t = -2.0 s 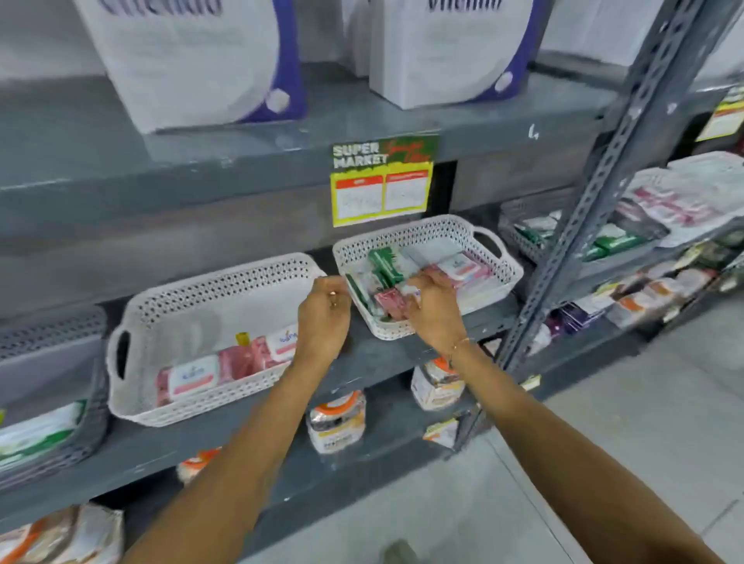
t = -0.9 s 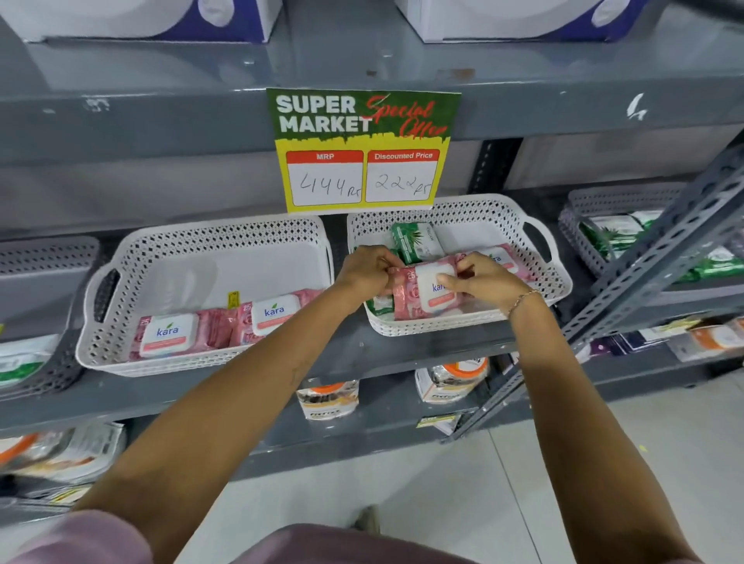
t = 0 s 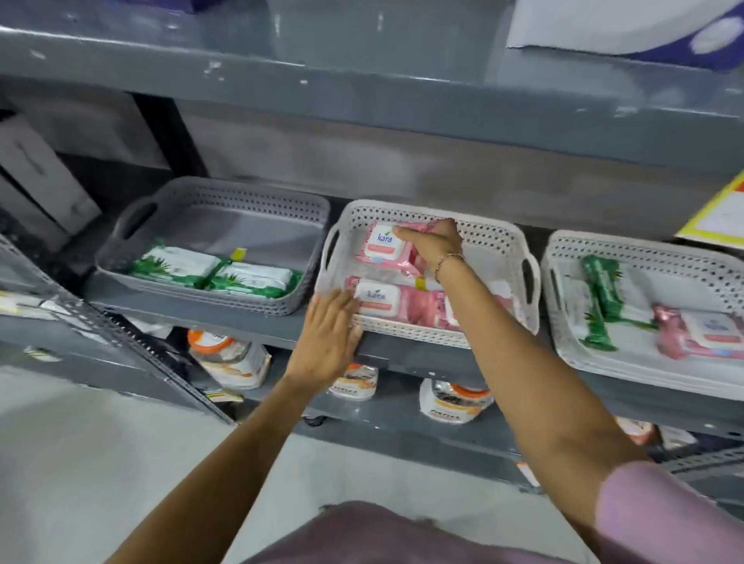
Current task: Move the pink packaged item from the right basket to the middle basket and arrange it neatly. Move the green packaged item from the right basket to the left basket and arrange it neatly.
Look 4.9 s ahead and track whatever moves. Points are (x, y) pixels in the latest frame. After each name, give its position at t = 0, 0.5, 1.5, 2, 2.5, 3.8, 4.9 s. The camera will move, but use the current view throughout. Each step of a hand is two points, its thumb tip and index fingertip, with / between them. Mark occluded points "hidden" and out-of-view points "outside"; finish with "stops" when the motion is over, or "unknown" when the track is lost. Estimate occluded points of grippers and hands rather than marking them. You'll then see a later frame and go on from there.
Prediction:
pink Kara wipes pack: (703, 333) (703, 333) (704, 328) (522, 241) (462, 268) stops
green and white wipes pack: (585, 312) (585, 312) (585, 312) (585, 312) (585, 312) (595, 249) (207, 228)
left hand: (359, 322)/(353, 305) (390, 333)/(383, 307) (606, 365)/(583, 347) (472, 323)/(456, 301) (393, 324)/(384, 314) (502, 331)/(491, 296) (169, 283)/(177, 280)
right hand: (391, 228)/(410, 237) (455, 234)/(448, 239) (719, 327)/outside (541, 241)/(558, 234) (505, 249)/(503, 263) (615, 239)/(623, 233) (202, 225)/(210, 244)

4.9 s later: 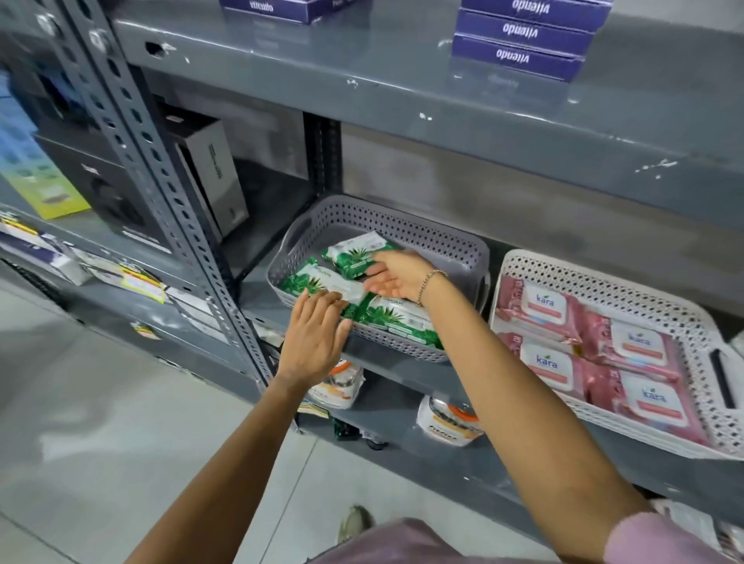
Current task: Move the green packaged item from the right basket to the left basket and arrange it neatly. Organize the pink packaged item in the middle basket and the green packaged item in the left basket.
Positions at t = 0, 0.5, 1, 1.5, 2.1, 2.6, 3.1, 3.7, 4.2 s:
green and white wipes pack: outside outside outside outside (536, 252) (428, 283) (432, 276) (432, 276) (408, 274)
left hand: (345, 315)/(341, 308) (437, 351)/(430, 320) (661, 438)/(630, 392) (657, 440)/(625, 400) (381, 327)/(367, 310) (341, 313)/(340, 302) (320, 230)/(336, 249) (337, 206)/(331, 226) (352, 224)/(351, 231)
right hand: (379, 258)/(374, 275) (578, 290)/(570, 290) outside outside (519, 259)/(529, 252) (455, 258)/(453, 251) (426, 230)/(422, 232) (353, 231)/(376, 237) (409, 250)/(405, 268)

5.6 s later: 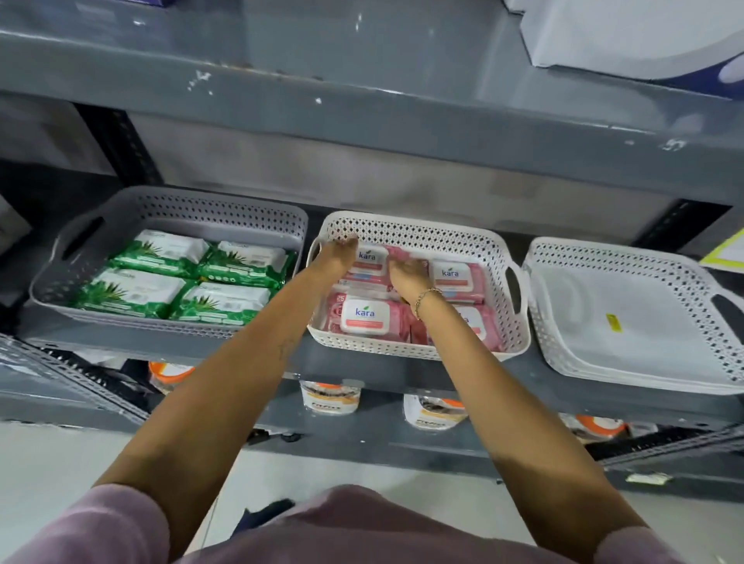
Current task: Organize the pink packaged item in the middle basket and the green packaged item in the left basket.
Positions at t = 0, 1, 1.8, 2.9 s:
left hand: (358, 235)/(351, 253) (454, 261)/(442, 283) (390, 288)/(373, 255) (182, 277)/(174, 244)
right hand: (392, 254)/(384, 270) (472, 268)/(465, 278) (429, 292)/(446, 266) (203, 279)/(241, 255)

